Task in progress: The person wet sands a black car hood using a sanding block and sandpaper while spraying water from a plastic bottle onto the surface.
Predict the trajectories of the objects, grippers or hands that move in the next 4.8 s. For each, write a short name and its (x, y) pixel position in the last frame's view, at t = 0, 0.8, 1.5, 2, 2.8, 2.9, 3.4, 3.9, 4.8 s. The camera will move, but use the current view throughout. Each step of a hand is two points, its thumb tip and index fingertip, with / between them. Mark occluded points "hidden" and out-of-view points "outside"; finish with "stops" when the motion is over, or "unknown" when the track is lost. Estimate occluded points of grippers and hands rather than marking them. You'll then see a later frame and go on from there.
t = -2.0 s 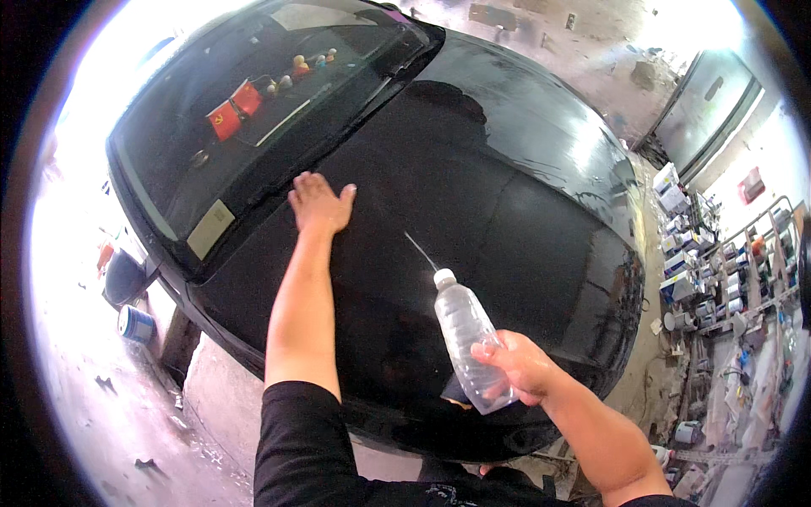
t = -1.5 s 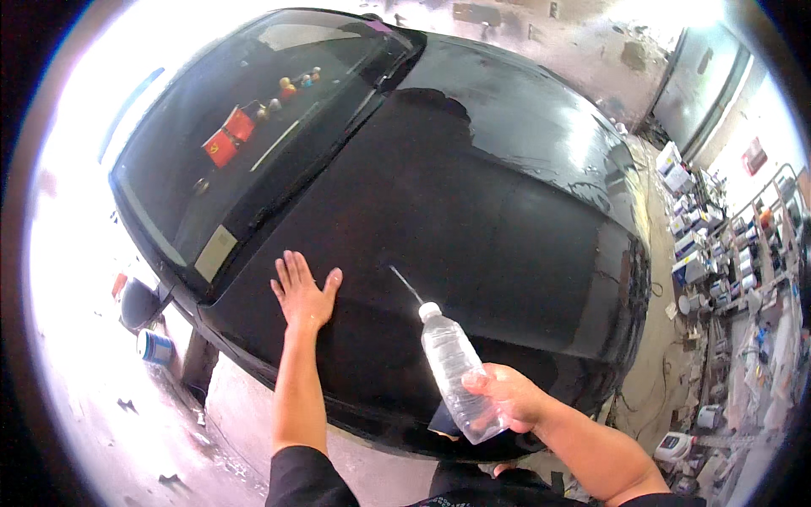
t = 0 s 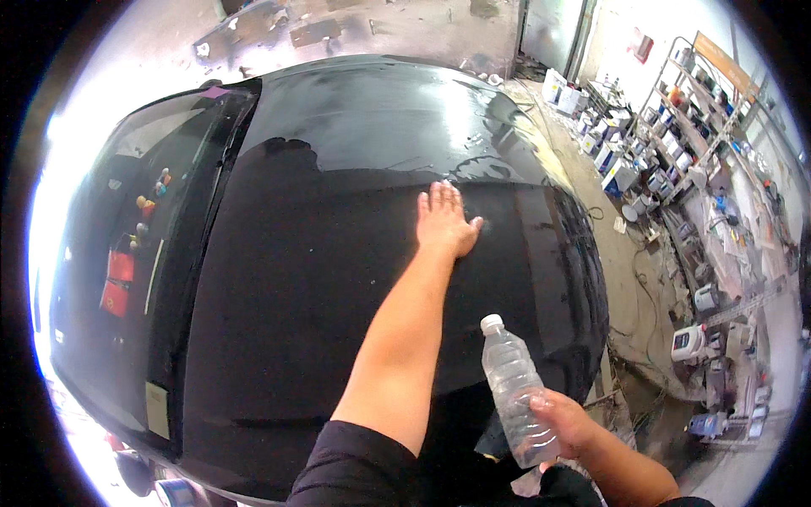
clear plastic water bottle: (517, 393) (579, 379) (636, 374) (623, 402) (635, 395) (642, 393) (608, 411) (604, 413) (571, 451)
sanding block with black sandpaper: (493, 439) (573, 423) (633, 405) (620, 439) (628, 432) (632, 426) (608, 450) (598, 458) (579, 489)
left hand: (472, 217)/(445, 186) (462, 199)/(420, 181) (592, 270)/(586, 246) (556, 331)/(543, 294) (580, 273)/(562, 240) (596, 293)/(586, 263) (420, 301)/(380, 287) (454, 292)/(413, 274) (333, 402)/(286, 393)
right hand: (525, 401)/(510, 399) (594, 384)/(571, 388) (645, 377)/(625, 383) (630, 409)/(611, 412) (646, 403)/(627, 400) (652, 399)/(632, 397) (621, 417)/(602, 414) (616, 423)/(599, 417) (588, 460)/(567, 454)

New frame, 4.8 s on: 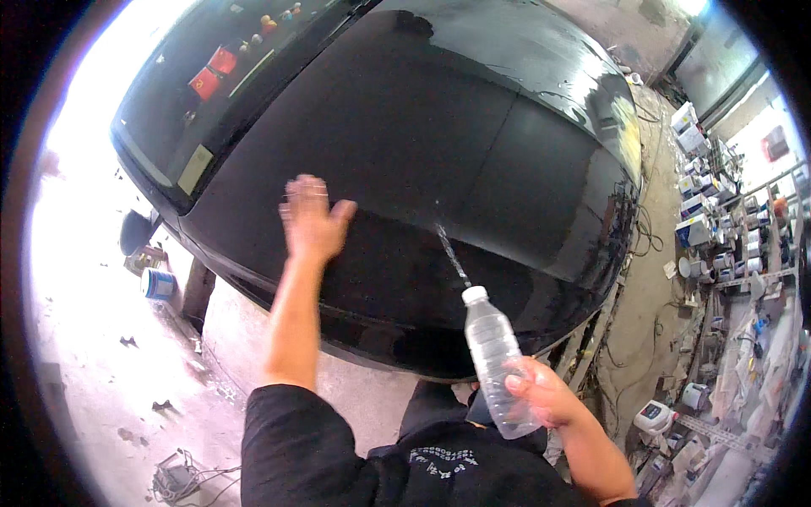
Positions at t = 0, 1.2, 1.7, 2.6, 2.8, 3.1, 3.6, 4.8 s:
clear plastic water bottle: (499, 364) (439, 361) (308, 357) (397, 404) (415, 412) (433, 422) (451, 437) (481, 452)
sanding block with black sandpaper: (480, 409) (424, 411) (302, 401) (374, 441) (389, 446) (404, 456) (418, 464) (458, 483)
left hand: (343, 206)/(312, 180) (358, 173)/(326, 152) (215, 204)/(194, 198) (320, 281)/(293, 245) (411, 359)/(412, 329) (387, 344)/(391, 313) (457, 353)/(473, 321) (384, 316)/(380, 317)
right hand: (507, 380)/(494, 369) (444, 374)/(445, 365) (301, 370)/(318, 358) (400, 416)/(398, 402) (422, 428)/(416, 410) (439, 436)/(429, 418) (458, 449)/(446, 434) (490, 462)/(470, 447)

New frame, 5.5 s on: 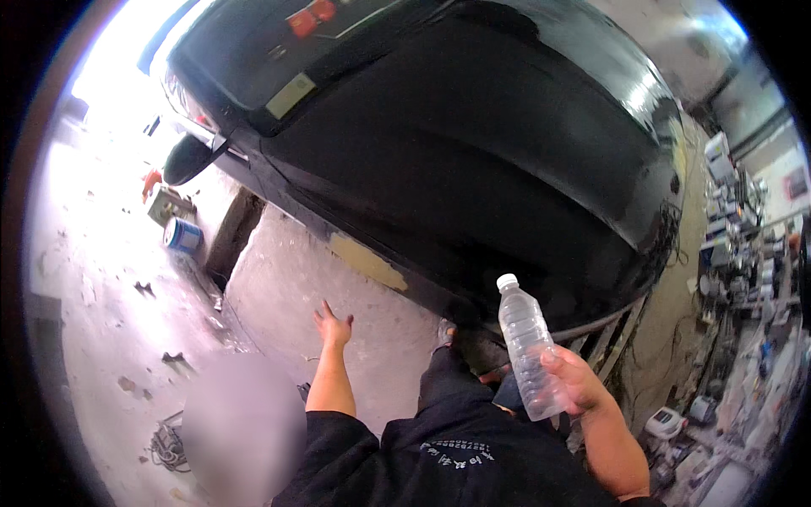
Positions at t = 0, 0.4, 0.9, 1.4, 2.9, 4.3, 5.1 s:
clear plastic water bottle: (530, 350) (432, 286) (388, 258) (395, 257) (598, 399) (640, 390) (706, 316)
sanding block with black sandpaper: (509, 393) (418, 337) (374, 307) (378, 306) (575, 414) (620, 409) (696, 334)
left hand: (343, 307)/(331, 301) (397, 221)/(362, 207) (300, 138)/(277, 147) (343, 152)/(308, 151) (636, 290)/(652, 271) (582, 326)/(601, 297) (648, 292)/(657, 267)
right hand: (548, 354)/(529, 348) (433, 290)/(441, 294) (379, 259)/(400, 266) (390, 262)/(401, 267) (603, 400)/(585, 397) (645, 390)/(630, 387) (711, 313)/(697, 316)

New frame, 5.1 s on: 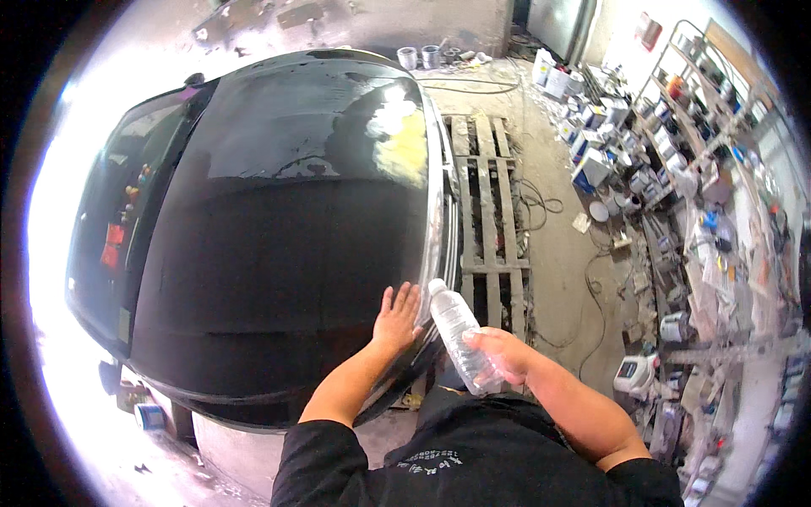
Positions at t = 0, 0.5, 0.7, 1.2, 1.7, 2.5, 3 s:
clear plastic water bottle: (465, 338) (438, 266) (435, 242) (320, 205) (272, 212) (252, 233) (250, 231)
sanding block with black sandpaper: (451, 373) (441, 305) (452, 277) (441, 168) (414, 140) (296, 186) (288, 187)
left hand: (421, 328)/(417, 295) (410, 355)/(403, 326) (408, 282)/(387, 245) (367, 193)/(342, 191) (279, 202)/(282, 203) (253, 229)/(253, 226) (254, 224)/(252, 225)
right hand: (463, 335)/(454, 343) (439, 261)/(434, 275) (432, 239)/(432, 256) (432, 161)/(420, 153) (410, 150)/(406, 143) (308, 198)/(292, 179) (295, 204)/(279, 182)

